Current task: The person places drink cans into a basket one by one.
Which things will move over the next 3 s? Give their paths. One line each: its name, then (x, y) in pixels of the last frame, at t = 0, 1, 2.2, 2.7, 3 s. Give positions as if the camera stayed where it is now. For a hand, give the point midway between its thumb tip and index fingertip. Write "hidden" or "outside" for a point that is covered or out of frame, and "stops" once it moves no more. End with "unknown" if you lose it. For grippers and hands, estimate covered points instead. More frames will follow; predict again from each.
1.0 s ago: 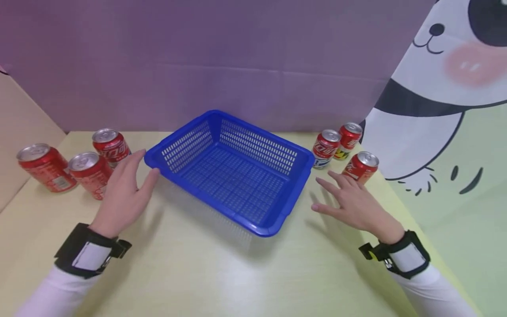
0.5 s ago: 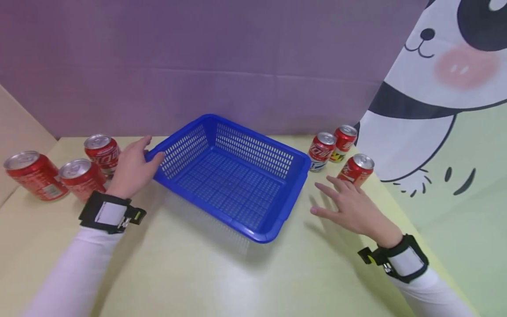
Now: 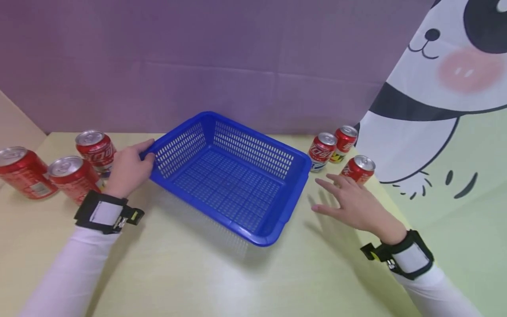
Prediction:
red cola can: (357, 171) (350, 177) (348, 177) (353, 164) (337, 134)
right hand: (315, 192) (343, 163) (344, 174) (350, 161) (332, 138)

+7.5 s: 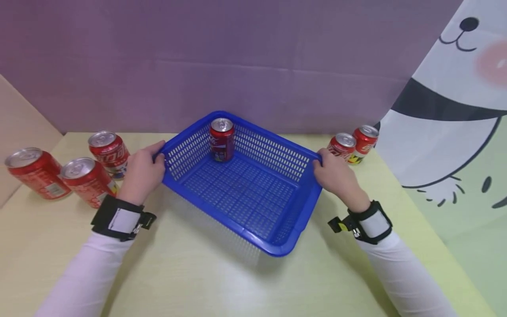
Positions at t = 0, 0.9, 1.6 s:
left hand: (164, 146) (161, 144) (120, 127)

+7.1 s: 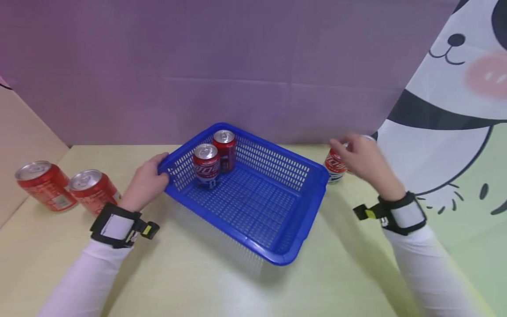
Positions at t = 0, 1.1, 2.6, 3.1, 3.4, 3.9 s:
red cola can: (335, 165) (335, 165) (332, 165) (333, 164) (342, 148) (288, 127)
right hand: (332, 147) (322, 157) (326, 167) (327, 167) (335, 150) (286, 129)

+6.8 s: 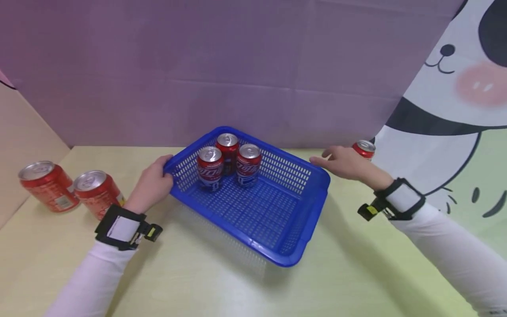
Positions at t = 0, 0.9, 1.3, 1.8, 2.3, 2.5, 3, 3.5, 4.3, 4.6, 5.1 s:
red cola can: (99, 194) (99, 194) (99, 194) (99, 194) (99, 194) (99, 194) (99, 194) (111, 199) (107, 188) (137, 149) (225, 171)
left hand: (171, 163) (171, 164) (171, 163) (163, 153) (129, 167) (131, 170) (134, 180) (124, 197) (120, 184) (146, 159) (231, 175)
right hand: (317, 160) (310, 176) stops

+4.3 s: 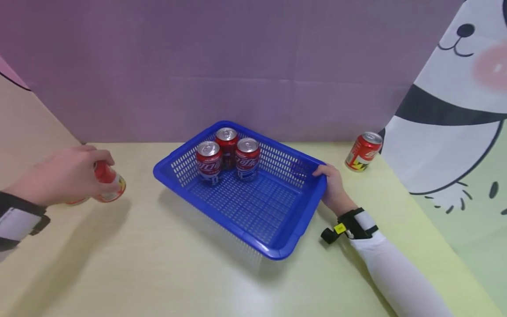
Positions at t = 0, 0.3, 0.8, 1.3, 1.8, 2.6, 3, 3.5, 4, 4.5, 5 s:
red cola can: (106, 181) (128, 144) (217, 165) (230, 172) (232, 176) stops
left hand: (121, 178) (138, 153) (223, 170) (236, 179) (238, 186) (235, 186) (235, 176) (180, 141) (180, 152) (177, 160) (176, 159)

